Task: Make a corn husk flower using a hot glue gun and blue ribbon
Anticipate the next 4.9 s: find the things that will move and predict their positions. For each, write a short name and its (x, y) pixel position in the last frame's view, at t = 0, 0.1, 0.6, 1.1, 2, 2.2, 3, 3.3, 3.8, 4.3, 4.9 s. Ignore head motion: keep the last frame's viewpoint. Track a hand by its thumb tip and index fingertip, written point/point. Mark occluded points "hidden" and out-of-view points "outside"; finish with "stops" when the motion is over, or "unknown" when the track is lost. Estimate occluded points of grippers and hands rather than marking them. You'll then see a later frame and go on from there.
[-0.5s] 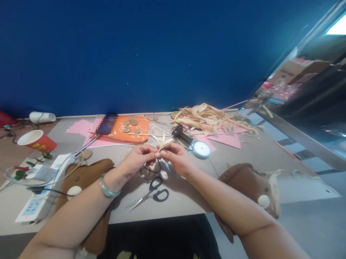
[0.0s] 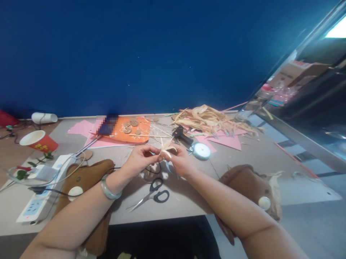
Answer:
corn husk flower: (165, 148) (165, 148) (166, 147) (163, 145) (157, 151) (157, 150) (156, 153) (158, 152) (159, 149) stops
left hand: (164, 158)/(160, 155) (165, 160)/(162, 156) (165, 158)/(161, 160) (163, 156)/(159, 161) (155, 146)/(153, 145) (155, 147)/(155, 141) (157, 149)/(155, 150) (158, 148)/(155, 148) (158, 146)/(156, 153) (161, 151)/(159, 154) (163, 153)/(160, 157)

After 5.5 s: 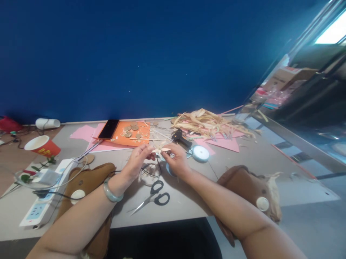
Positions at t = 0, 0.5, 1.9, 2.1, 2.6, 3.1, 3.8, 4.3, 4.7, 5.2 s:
corn husk flower: (158, 152) (155, 153) (251, 97) (253, 94) (251, 81) (239, 80) (206, 95) (196, 130) (186, 127) (209, 114)
left hand: (154, 146)/(156, 151) (155, 149)/(152, 148) (161, 158)/(158, 156) (166, 169)/(165, 168) (173, 185)/(173, 188) (173, 186)/(173, 187) (169, 180)/(176, 177) (170, 178)/(176, 170) (168, 173)/(175, 164) (164, 167)/(167, 163)
right hand: (161, 151)/(161, 153) (156, 157)/(156, 158) (242, 106)/(242, 108) (243, 103)/(243, 105) (240, 92)/(240, 94) (231, 89)/(230, 91) (197, 106)/(198, 109) (194, 148)/(188, 148) (185, 140)/(176, 139) (218, 117)/(216, 118)

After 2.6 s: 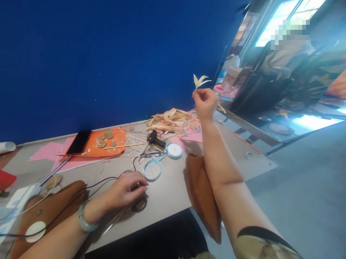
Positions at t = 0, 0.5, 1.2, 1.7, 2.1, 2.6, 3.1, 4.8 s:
corn husk flower: (199, 82) (190, 82) (159, 98) (142, 133) (138, 131) (175, 113) hidden hidden
left hand: (146, 187)/(147, 190) (145, 188)/(146, 189) (143, 183)/(150, 178) (143, 181)/(147, 172) (141, 176)/(146, 166) (137, 171)/(140, 166) stops
right hand: (193, 91)/(194, 93) (186, 90)/(186, 92) (154, 109)/(157, 111) (141, 151)/(139, 151) (137, 144)/(133, 144) (182, 115)/(181, 116) (183, 131)/(183, 130) unknown

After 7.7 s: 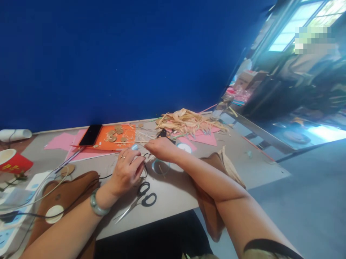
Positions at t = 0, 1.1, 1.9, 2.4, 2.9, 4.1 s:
thin stem wrapped with blue ribbon: (139, 145) (132, 146) (128, 140) (129, 142) (128, 143) (130, 140)
left hand: (142, 162)/(146, 159) (130, 144)/(129, 149) (120, 137)/(119, 140) (119, 136)/(119, 139) (124, 139)/(123, 145) (122, 136)/(126, 133)
right hand: (149, 148)/(149, 150) (144, 151)/(143, 152) (143, 143)/(143, 150) (144, 154)/(142, 156) (142, 159)/(141, 161) (143, 150)/(144, 155)

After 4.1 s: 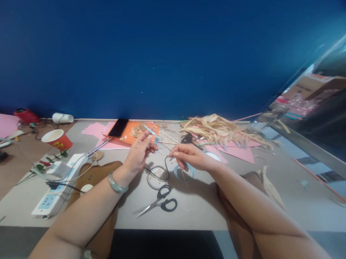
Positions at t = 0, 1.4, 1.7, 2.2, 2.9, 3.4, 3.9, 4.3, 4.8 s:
thin stem wrapped with blue ribbon: (159, 140) (163, 145) (163, 146) (163, 147) (162, 147) (162, 149) (163, 149) (159, 143) (158, 144)
left hand: (154, 134)/(155, 132) (158, 139)/(154, 146) (154, 136)/(149, 142) (160, 141)/(159, 146) (156, 138)/(153, 148) (165, 148)/(163, 154) (161, 144)/(164, 147) (155, 139)/(157, 139) (161, 143)/(159, 149)

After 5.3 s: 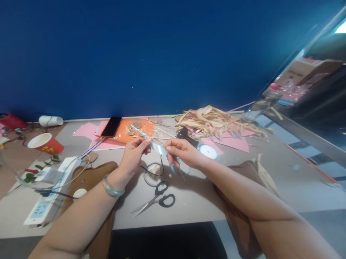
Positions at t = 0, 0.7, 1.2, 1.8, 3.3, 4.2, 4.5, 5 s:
thin stem wrapped with blue ribbon: (151, 141) (152, 140) (154, 144) (155, 143) (156, 145) stops
left hand: (152, 138)/(151, 145) (152, 138)/(154, 139) (147, 135)/(151, 136) (148, 134)/(145, 137) (156, 143)/(155, 147) (159, 145)/(157, 152) (158, 144)/(158, 151) (158, 144)/(161, 149)

